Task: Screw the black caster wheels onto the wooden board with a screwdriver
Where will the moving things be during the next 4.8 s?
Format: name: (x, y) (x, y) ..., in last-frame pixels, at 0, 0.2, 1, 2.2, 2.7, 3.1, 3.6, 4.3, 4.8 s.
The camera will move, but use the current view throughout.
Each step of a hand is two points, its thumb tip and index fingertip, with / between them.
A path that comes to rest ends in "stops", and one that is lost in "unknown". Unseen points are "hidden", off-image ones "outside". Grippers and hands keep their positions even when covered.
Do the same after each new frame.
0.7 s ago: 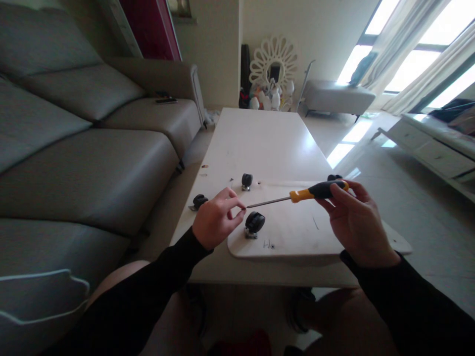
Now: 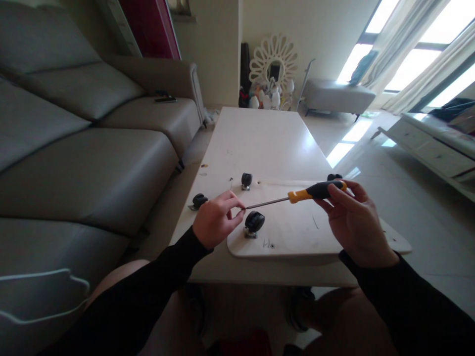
left hand: (244, 211)/(244, 212) (244, 211)/(244, 213) (245, 214)/(245, 217) (245, 214)/(244, 216) (245, 216)/(245, 216) (245, 216)/(245, 217) (246, 216)/(246, 214) (239, 228)/(248, 216) (231, 208)/(237, 201)
right hand: (330, 185)/(339, 182) (329, 185)/(340, 183) (328, 186)/(338, 182) (327, 189)/(337, 184) (325, 189)/(337, 184) (325, 190)/(337, 184) (327, 189)/(340, 186) (339, 182)/(356, 181) (331, 168)/(343, 168)

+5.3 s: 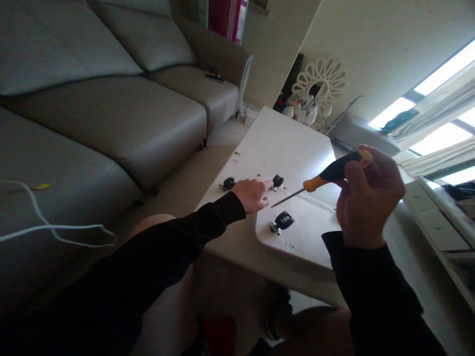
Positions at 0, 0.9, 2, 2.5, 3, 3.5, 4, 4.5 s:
yellow and black screwdriver: (318, 182) (302, 184) (296, 188) (294, 188) (292, 190) (287, 190) (294, 189) (295, 189)
right hand: (343, 162)/(362, 150) (318, 163)/(332, 149) (302, 169)/(321, 151) (301, 168)/(318, 149) (295, 170)/(312, 149) (291, 177)/(300, 150) (298, 169)/(309, 151) (304, 166)/(316, 156)

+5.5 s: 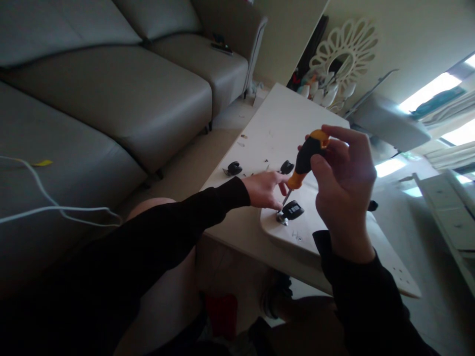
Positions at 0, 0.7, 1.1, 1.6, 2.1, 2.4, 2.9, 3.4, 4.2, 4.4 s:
yellow and black screwdriver: (298, 175) (302, 177) (307, 180) (306, 181) (302, 182) (306, 185) (301, 185) stops
left hand: (281, 208)/(291, 193) (286, 220)/(301, 199) (284, 221)/(300, 200) (276, 212)/(294, 194) stops
right hand: (309, 159)/(320, 131) (305, 161)/(328, 136) (310, 162)/(341, 140) (327, 162)/(340, 145) (321, 162)/(334, 146) (318, 162)/(343, 148) (319, 164)/(338, 152) (315, 166)/(340, 156) (306, 167)/(334, 156) (306, 167)/(332, 153)

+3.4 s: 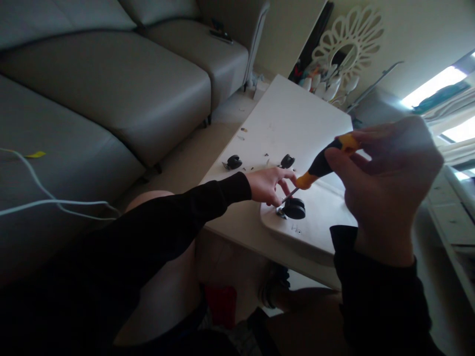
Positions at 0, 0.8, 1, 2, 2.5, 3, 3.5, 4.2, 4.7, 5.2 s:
yellow and black screwdriver: (309, 177) (307, 178) (306, 177) (307, 176) (308, 177) (306, 177) (305, 177) (365, 179) (399, 180) (349, 170)
left hand: (281, 207)/(298, 189) (280, 207)/(299, 189) (282, 208)/(300, 189) (280, 207)/(299, 190) (281, 206)/(299, 189) (281, 207)/(299, 189) (281, 207)/(300, 189) (276, 187)/(288, 174) (245, 139)/(245, 136) (241, 159)/(240, 158)
right hand: (323, 155)/(352, 144) (314, 156)/(345, 143) (313, 156)/(343, 140) (319, 154)/(344, 140) (326, 153)/(350, 140) (327, 157)/(348, 142) (319, 156)/(347, 143) unknown

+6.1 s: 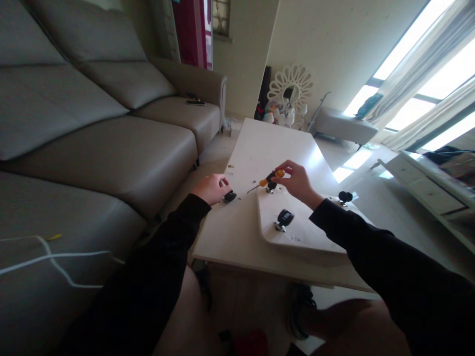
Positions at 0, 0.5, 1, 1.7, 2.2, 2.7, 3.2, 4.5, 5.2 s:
yellow and black screwdriver: (266, 182) (308, 179) (380, 186) (368, 202) (359, 201) (365, 205) (364, 210) (328, 209) (332, 209)
white wooden board: (306, 221) (306, 221) (330, 220) (322, 221) (320, 217) (318, 211) (316, 211) (305, 201) (305, 201)
left hand: (229, 188)/(228, 189) (248, 196)/(246, 192) (306, 258)/(310, 250) (303, 249)/(303, 246) (294, 241)/(293, 226) (280, 218)/(285, 212) (282, 216)/(284, 217) (285, 207)/(282, 206) (280, 204)/(280, 204)
right hand: (271, 178)/(277, 172) (326, 176)/(339, 167) (418, 194)/(430, 195) (402, 210)/(409, 210) (393, 208)/(397, 208) (398, 212)/(402, 213) (399, 217)/(400, 216) (356, 212)/(363, 208) (362, 212)/(366, 210)

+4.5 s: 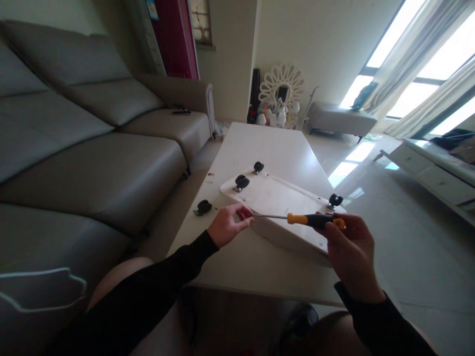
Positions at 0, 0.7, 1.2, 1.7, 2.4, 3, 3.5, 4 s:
yellow and black screwdriver: (298, 219) (303, 219) (302, 220) (304, 220) (303, 219) (328, 208) (348, 205) (388, 209)
black caster wheel: (203, 208) (203, 208) (203, 208) (203, 208) (203, 208) (203, 208) (205, 205) (280, 218)
left hand: (254, 219)/(252, 217) (249, 215)/(250, 215) (249, 216)/(250, 216) (251, 217)/(252, 216) (252, 216)/(250, 212) (205, 203)/(201, 194) (207, 213)/(203, 206) (272, 227)/(266, 214)
right hand: (326, 223)/(337, 216) (332, 222)/(341, 218) (330, 222)/(340, 217) (334, 221)/(340, 220) (330, 225)/(341, 218) (361, 217)/(371, 216) (382, 219)/(396, 221) (438, 219)/(439, 225)

